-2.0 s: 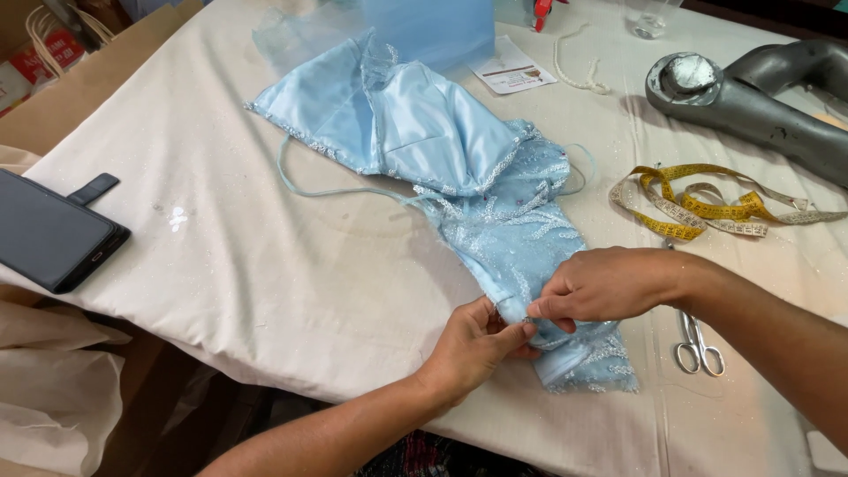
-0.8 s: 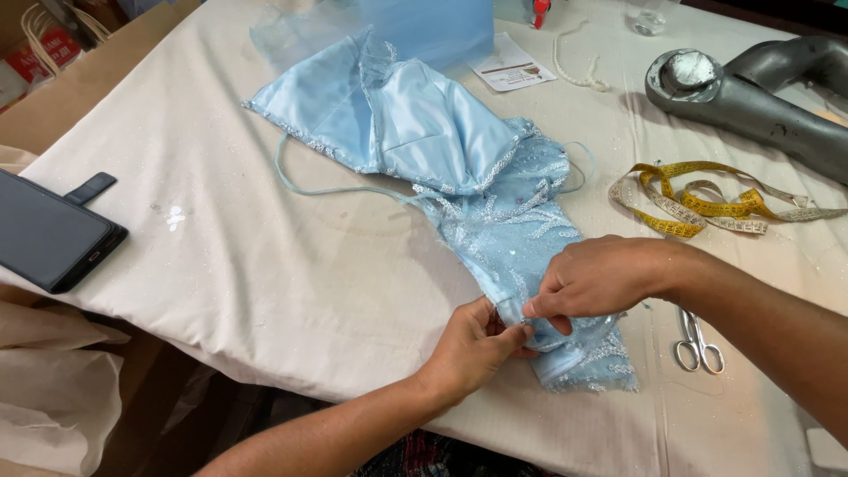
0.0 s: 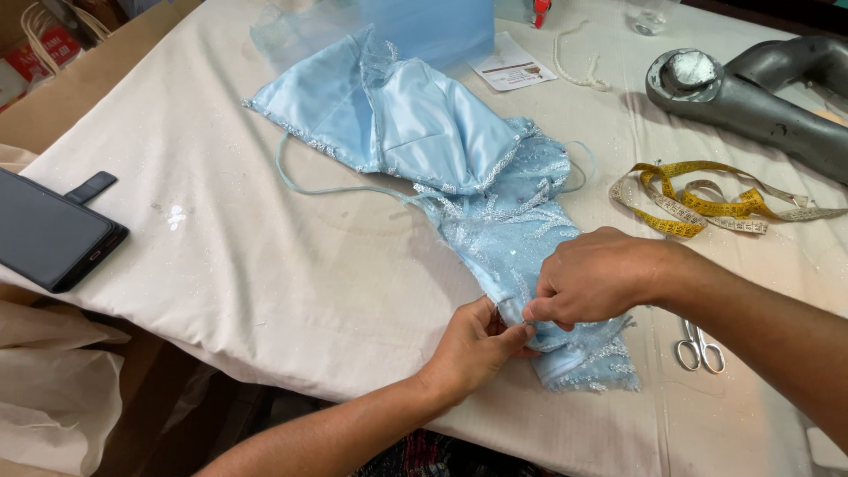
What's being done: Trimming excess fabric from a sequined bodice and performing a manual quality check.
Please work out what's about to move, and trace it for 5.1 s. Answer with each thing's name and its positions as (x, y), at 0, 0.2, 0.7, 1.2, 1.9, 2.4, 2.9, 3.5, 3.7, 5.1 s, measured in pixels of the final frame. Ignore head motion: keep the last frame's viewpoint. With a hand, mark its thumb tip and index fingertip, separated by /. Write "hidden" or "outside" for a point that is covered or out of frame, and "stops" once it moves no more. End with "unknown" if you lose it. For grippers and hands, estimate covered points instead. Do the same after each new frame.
light blue sequined bodice: (477, 196) (477, 196) (479, 196) (483, 197) (488, 198) stops
black thread snips: hidden hidden hidden (549, 295) (550, 311) (544, 319) (559, 317) (586, 309) (577, 376) (515, 318)
left hand: (532, 325)/(529, 320) (533, 325)/(524, 325) (534, 324)/(521, 328) (513, 317)/(523, 325) (519, 304)/(527, 321) (520, 302)/(515, 324) (524, 304)/(522, 324) (516, 329)/(510, 338) (506, 349)/(497, 357) (503, 310)/(504, 311)
right hand: (527, 311)/(577, 333) (524, 313)/(573, 334) (526, 312)/(579, 320) (538, 327)/(532, 317) (540, 326)/(548, 322) (542, 327)/(547, 316) (553, 327)/(553, 318) (556, 331)/(557, 320) (561, 387)/(549, 362) (520, 327)/(542, 328)

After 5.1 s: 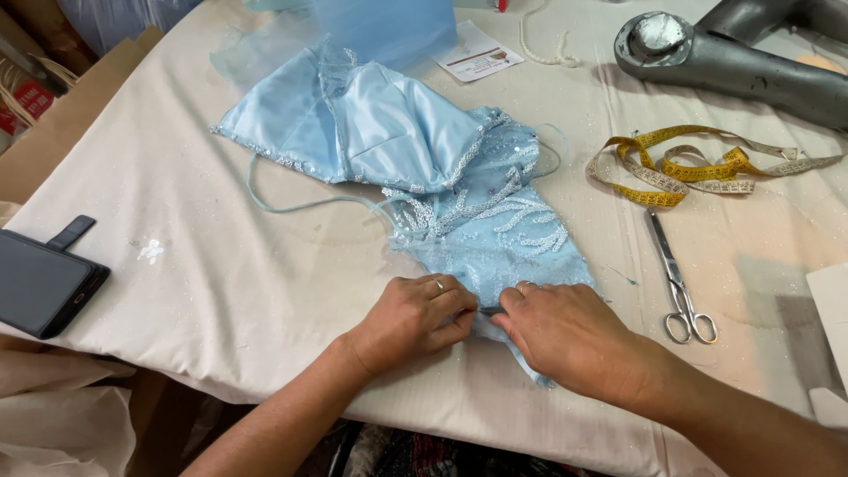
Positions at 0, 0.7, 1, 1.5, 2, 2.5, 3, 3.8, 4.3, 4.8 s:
light blue sequined bodice: (450, 193) (452, 194) (451, 193) (455, 197) (453, 199) (458, 217) (461, 213) (485, 213) (476, 209) (460, 212)
black thread snips: (492, 311) (488, 309) (491, 313) (615, 316) (562, 366) (575, 425) (555, 351) (647, 220) (685, 224) (685, 224)
left hand: (471, 306)/(471, 307) (467, 306)/(469, 306) (458, 298)/(463, 300) (301, 263)/(296, 274) (453, 350)/(442, 308) (497, 433)/(512, 354) (450, 400)/(454, 376) (511, 413)/(518, 311) outside/(554, 394) (399, 221)/(388, 226)
right hand: (496, 320)/(520, 318) (495, 319)/(519, 318) (497, 320)/(521, 318) (564, 364)/(597, 320) (532, 374)/(567, 362) (574, 408)/(549, 396) (557, 355)/(538, 336) (653, 246)/(659, 208) (630, 276)/(641, 278) (560, 296)/(543, 290)

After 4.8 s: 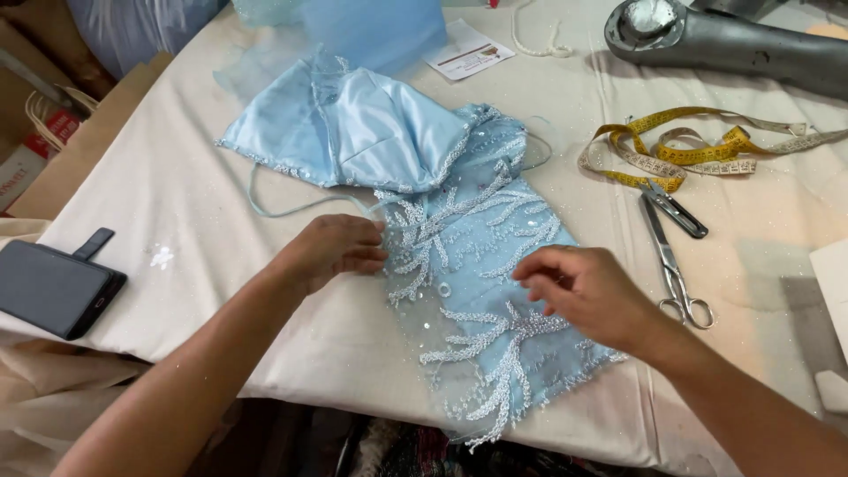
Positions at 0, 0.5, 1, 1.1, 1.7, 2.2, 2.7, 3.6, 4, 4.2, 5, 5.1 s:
left hand: (383, 217)/(376, 223) (416, 236)/(395, 239) (443, 238)/(435, 251) (441, 246)/(436, 255) (445, 246)/(442, 257) (442, 247)/(443, 261) (436, 247)/(438, 260) (431, 247)/(434, 256) (434, 245)/(437, 255) (433, 246)/(437, 255) (431, 253)/(434, 258) (431, 253)/(434, 259)
right hand: (538, 283)/(523, 278) (499, 310)/(488, 310) (503, 309)/(492, 310) (503, 304)/(492, 304) (500, 307)/(490, 305) (498, 306)/(487, 304) (503, 299)/(493, 297) (492, 306)/(487, 299) (480, 308)/(480, 298) (480, 309)/(481, 301) (471, 304)/(484, 301) (470, 304)/(483, 300)

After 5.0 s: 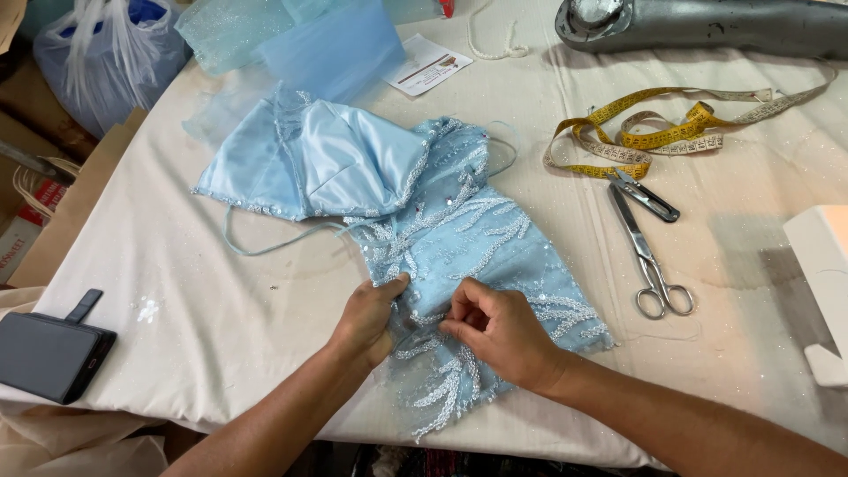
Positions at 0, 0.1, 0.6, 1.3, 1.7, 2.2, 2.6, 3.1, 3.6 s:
left hand: (404, 278)/(411, 281) (405, 278)/(411, 282) (409, 275)/(411, 283) (404, 272)/(407, 282) (401, 266)/(395, 271) (394, 266)/(385, 263) (384, 265)/(359, 239) (372, 280)/(353, 260) (437, 401)/(438, 347)
right hand: (444, 326)/(456, 323) (443, 326)/(455, 322) (434, 320)/(456, 317) (433, 336)/(449, 317) (461, 404)/(448, 390) (476, 384)/(442, 366) (487, 427)/(461, 411) (475, 459)/(460, 444) (482, 448)/(466, 388)

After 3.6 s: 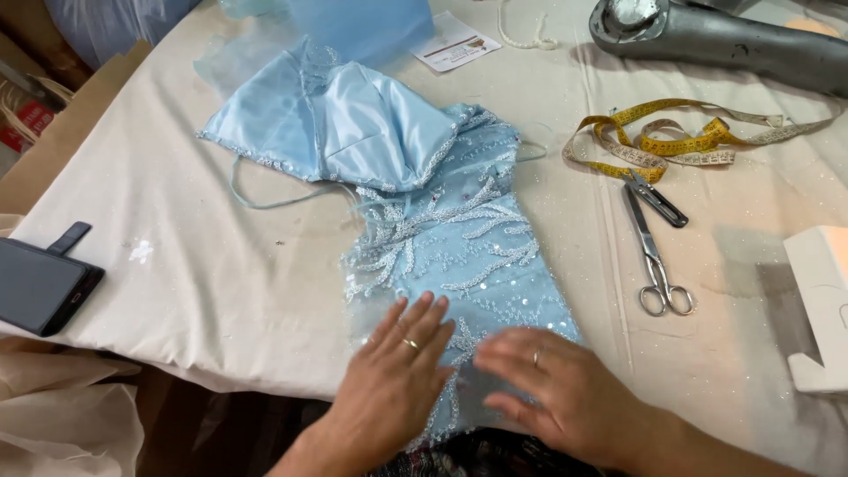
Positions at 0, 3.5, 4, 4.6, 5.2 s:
right hand: (485, 412)/(475, 354) (664, 150)/(675, 143) (668, 141)/(670, 139) (679, 136)/(680, 130) (465, 352)/(466, 344)

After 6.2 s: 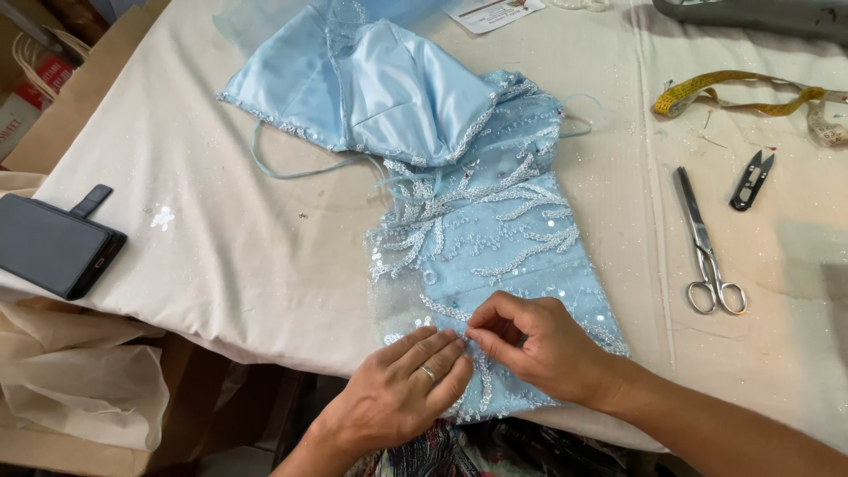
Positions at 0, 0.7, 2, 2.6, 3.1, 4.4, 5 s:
light blue sequined bodice: (450, 183) (450, 183) (449, 182) (449, 181) (451, 180) (429, 141) (459, 195)
left hand: (458, 371)/(465, 361) (466, 370)/(470, 365) (463, 342)/(468, 340) (457, 339)/(463, 337) (415, 435)/(454, 342) outside (215, 130)/(220, 77)
right hand: (471, 339)/(473, 336) (473, 349)/(471, 344) (478, 371)/(476, 366) (471, 354)/(475, 347) (501, 427)/(487, 389) unknown

